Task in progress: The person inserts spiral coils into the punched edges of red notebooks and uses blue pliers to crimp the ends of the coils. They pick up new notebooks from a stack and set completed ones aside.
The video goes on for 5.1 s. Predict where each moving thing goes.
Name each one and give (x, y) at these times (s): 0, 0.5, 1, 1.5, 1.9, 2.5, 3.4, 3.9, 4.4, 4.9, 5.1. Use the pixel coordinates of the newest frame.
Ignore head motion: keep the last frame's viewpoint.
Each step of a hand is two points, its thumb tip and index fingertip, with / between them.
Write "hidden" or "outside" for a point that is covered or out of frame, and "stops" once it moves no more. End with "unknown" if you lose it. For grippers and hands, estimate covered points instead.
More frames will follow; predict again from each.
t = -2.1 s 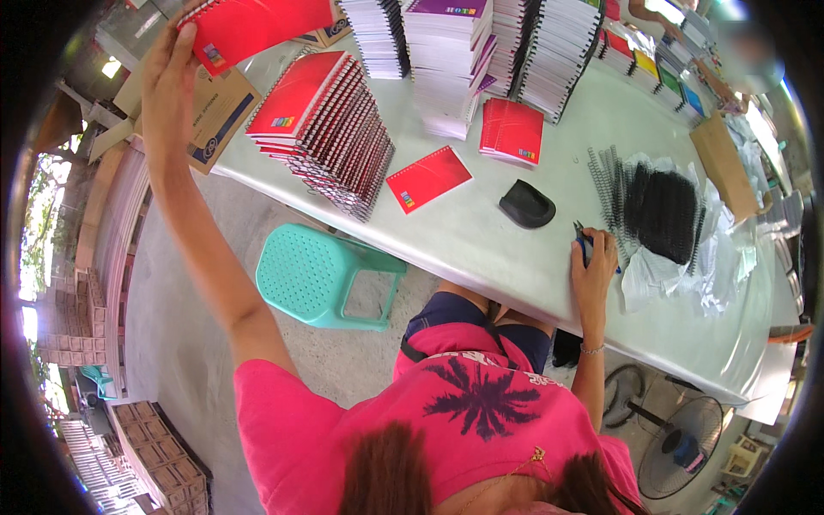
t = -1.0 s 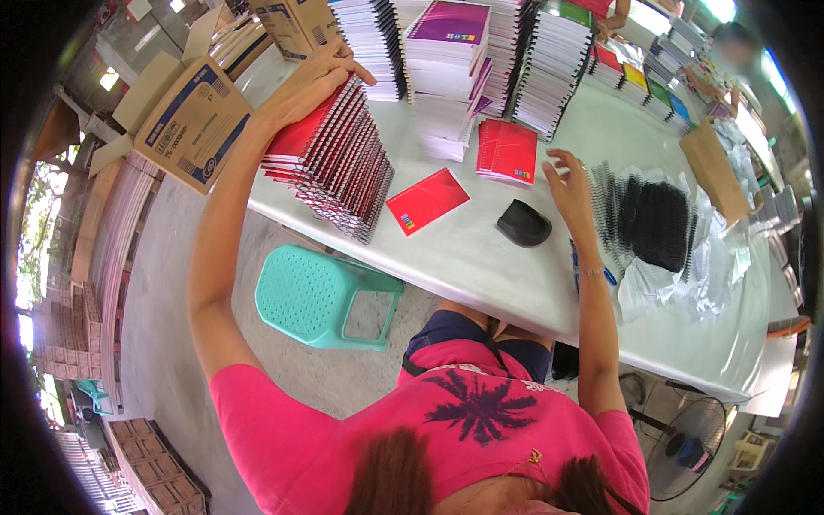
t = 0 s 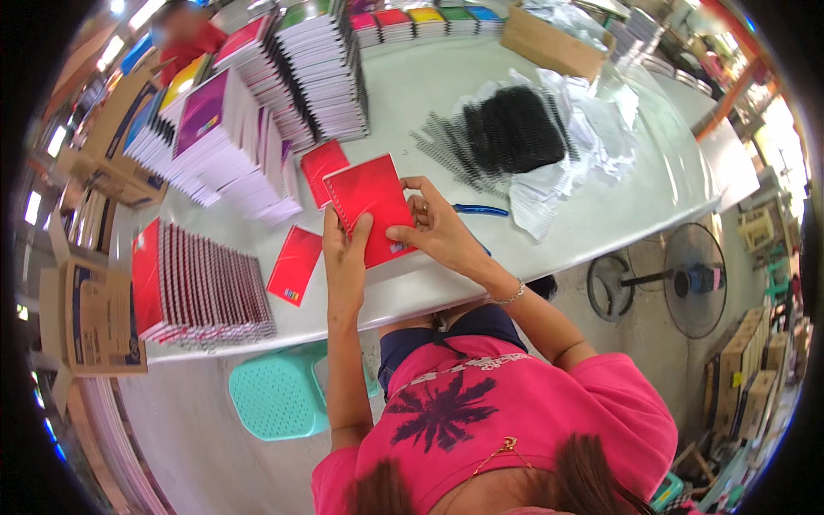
red spiral notebook: (371, 210) (382, 268) (380, 269) (382, 270) (379, 269) (380, 267) (370, 270) (349, 285) (358, 281) (365, 279) (369, 277)
black spiral coil: hidden (555, 112) (553, 114) (554, 123) (465, 237) (465, 244) (457, 235) (416, 268) (427, 270) (448, 277) (453, 276)
black rubber pad: (386, 225) (386, 225) (386, 225) (386, 225) (386, 225) (386, 225) (386, 225) (385, 222) (408, 216) (433, 257) (420, 253)
left hand: (365, 213)/(357, 193) (372, 275)/(381, 257) (414, 274)/(386, 257) (427, 263)/(393, 256) (422, 259)/(392, 255) (423, 260)/(390, 251) (378, 264)/(344, 256) (359, 282)/(329, 277) (375, 281)/(342, 269) (387, 282)/(345, 264) (393, 282)/(351, 264)
right hand: (390, 231)/(396, 191) (549, 129)/(558, 121) (548, 133)/(555, 131) (558, 132)/(551, 122) (446, 242)/(440, 232) (437, 250)/(432, 242) (406, 257)/(406, 249) (399, 241)/(397, 228) (405, 249)/(410, 220) (466, 265)/(428, 268) (429, 273)/(416, 261)

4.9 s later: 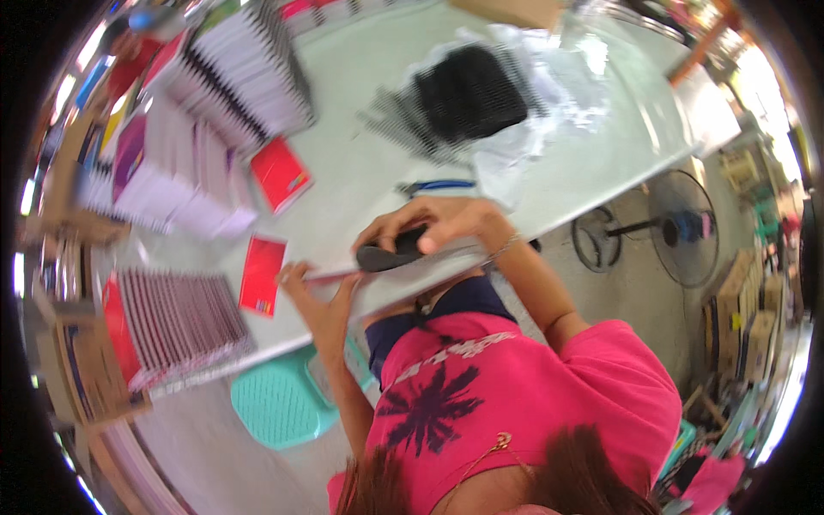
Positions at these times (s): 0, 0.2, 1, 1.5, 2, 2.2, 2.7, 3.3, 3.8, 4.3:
red spiral notebook: (335, 276) (337, 274) (340, 269) (348, 269) (347, 266) (350, 267) (346, 263) (350, 258) (348, 248) (355, 248)
black spiral coil: (418, 261) (424, 261) (411, 262) (409, 261) (401, 262) (394, 260) (392, 256) (372, 252) (353, 231) (355, 235)
black rubber pad: (391, 251) (378, 246) (360, 250) (365, 244) (356, 246) (360, 234) (350, 251) (335, 249) (341, 221) (341, 221)
blue pliers: (433, 187) (433, 187) (433, 187) (433, 187) (433, 187) (433, 187) (433, 187) (433, 187) (420, 191) (392, 227)
left hand: (356, 277)/(309, 267) (362, 277)/(314, 267) (363, 274)/(320, 264) (365, 272)/(320, 263) (365, 271)/(319, 260) (364, 272)/(318, 261) (362, 269)/(300, 244) (355, 264)/(307, 239) (328, 256)/(305, 251) (328, 265)/(321, 260)
right hand: (428, 255)/(390, 261) (394, 265)/(380, 252) (385, 270)/(367, 253) (378, 262)/(369, 242) (381, 269)/(364, 253) (366, 261)/(364, 234) (364, 265)/(357, 252) (345, 259)/(342, 244) (407, 202)/(409, 169) (400, 238)/(391, 204)

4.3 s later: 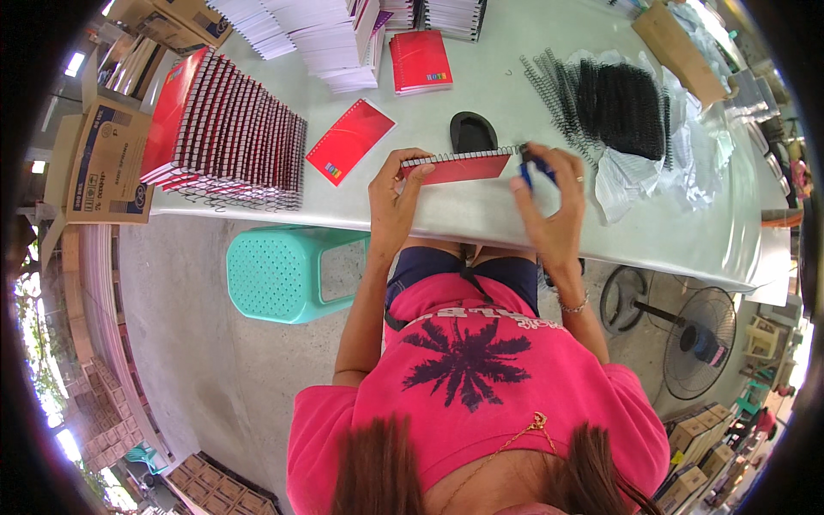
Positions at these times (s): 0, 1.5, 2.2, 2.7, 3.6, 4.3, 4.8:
red spiral notebook: (457, 167) (460, 167) (156, 114) (181, 109) (166, 110) stops
red spiral notebook: (420, 61) (420, 61) (420, 61) (420, 61) (428, 63) (415, 163) (416, 202)
black spiral coil: (466, 156) (464, 145) (195, 101) (213, 95) (187, 105) stops
blue pliers: (534, 166) (452, 214) (546, 157) (566, 162) stops
left hand: (429, 166)/(422, 158) (423, 173)/(422, 155) (122, 142)/(116, 152) (137, 150)/(142, 157) (396, 97)/(389, 82) (406, 163)/(418, 147) (406, 226)/(425, 212)
right hand: (518, 182)/(531, 148) (458, 213)/(448, 198) (535, 152)/(542, 133) (480, 89)/(482, 73) (457, 92)/(466, 82) (690, 155)/(695, 153) (686, 160)/(686, 157)

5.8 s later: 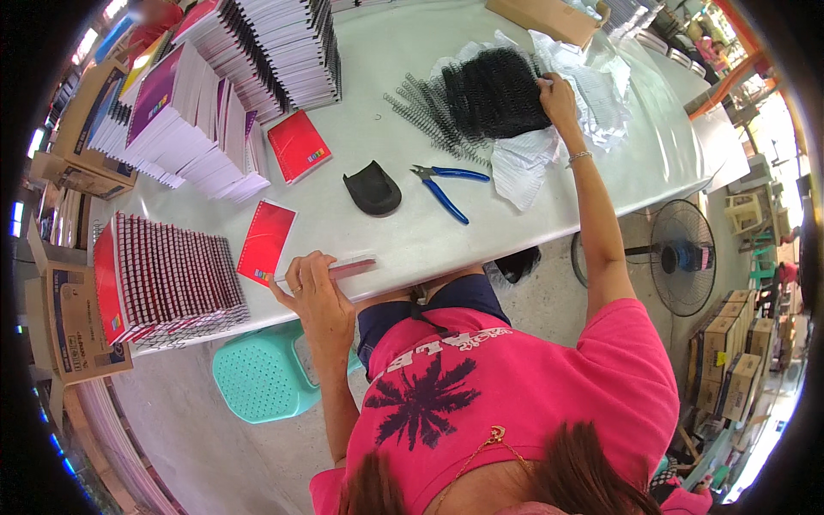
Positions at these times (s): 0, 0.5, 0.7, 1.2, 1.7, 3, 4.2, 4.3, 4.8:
black spiral coil: (541, 77) (546, 84) (547, 85) (552, 92) (562, 118) (422, 222) (418, 210) (422, 212) (418, 238)
left hand: (331, 273)/(328, 260) (378, 262)/(340, 255) (382, 258)/(339, 255) (375, 254)/(339, 256) (375, 253)/(341, 255) (374, 251)/(344, 249) (349, 249)/(304, 241) (348, 249)/(299, 247) (349, 260)/(305, 257)
right hand: (539, 79)/(544, 76) (549, 97)/(549, 96) (548, 99)/(548, 98) (557, 106)/(569, 101) (576, 115)/(582, 114) (387, 241)/(380, 231) (373, 236)/(373, 230) (371, 238)/(370, 234) (392, 225)/(384, 197)

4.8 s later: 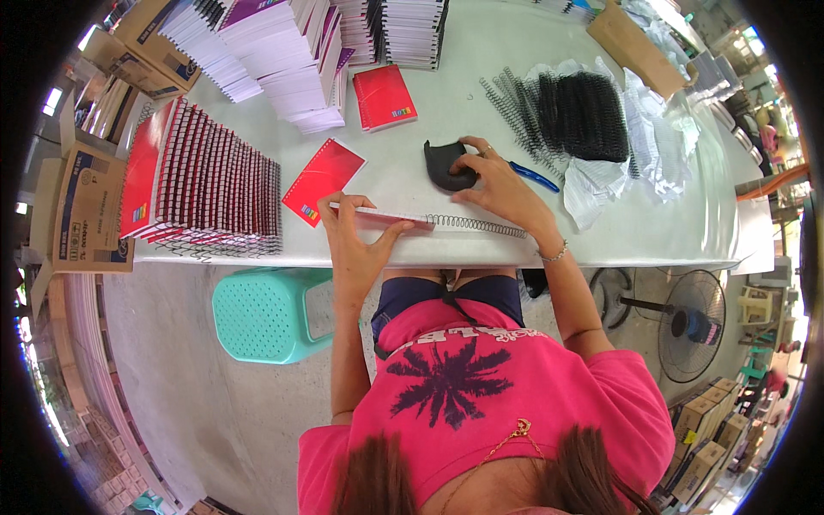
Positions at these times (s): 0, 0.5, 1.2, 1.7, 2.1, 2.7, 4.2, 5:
black spiral coil: (475, 225) (471, 230) (462, 236) (448, 242) (467, 232) (473, 251) (457, 233) (442, 225)
black rubber pad: (449, 166) (444, 185) (443, 192) (436, 203) (432, 200) (420, 223) (419, 186) (416, 186)
right hand: (457, 204)/(457, 174) (459, 221)/(452, 192) (453, 218)/(454, 199) (445, 231)/(448, 210) (451, 216)/(444, 202) (444, 234)/(440, 218) (426, 204)/(436, 187) (418, 208)/(433, 190)

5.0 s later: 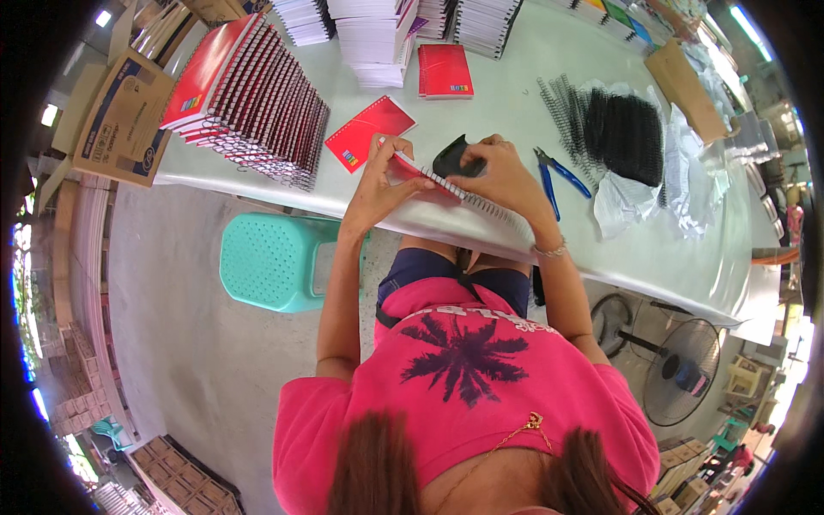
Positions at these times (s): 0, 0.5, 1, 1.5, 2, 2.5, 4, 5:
black spiral coil: (474, 201) (474, 214) (465, 197) (479, 203) (479, 214) (475, 221) (463, 205) (459, 200)
black rubber pad: (457, 158) (442, 168) (438, 167) (452, 154) (452, 173) (453, 187) (441, 159) (424, 160)
left hand: (428, 189)/(409, 158) (428, 189)/(409, 157) (427, 185)/(407, 154) (428, 190)/(410, 153) (433, 190)/(405, 147) (428, 192)/(404, 153) (418, 188)/(402, 159) (413, 179)/(401, 135)
right hand: (454, 180)/(472, 167) (449, 180)/(453, 177) (445, 175)/(450, 181) (456, 161)/(456, 169) (469, 182)/(465, 184) (477, 209)/(450, 183) (441, 184)/(434, 167) (425, 164)/(419, 156)

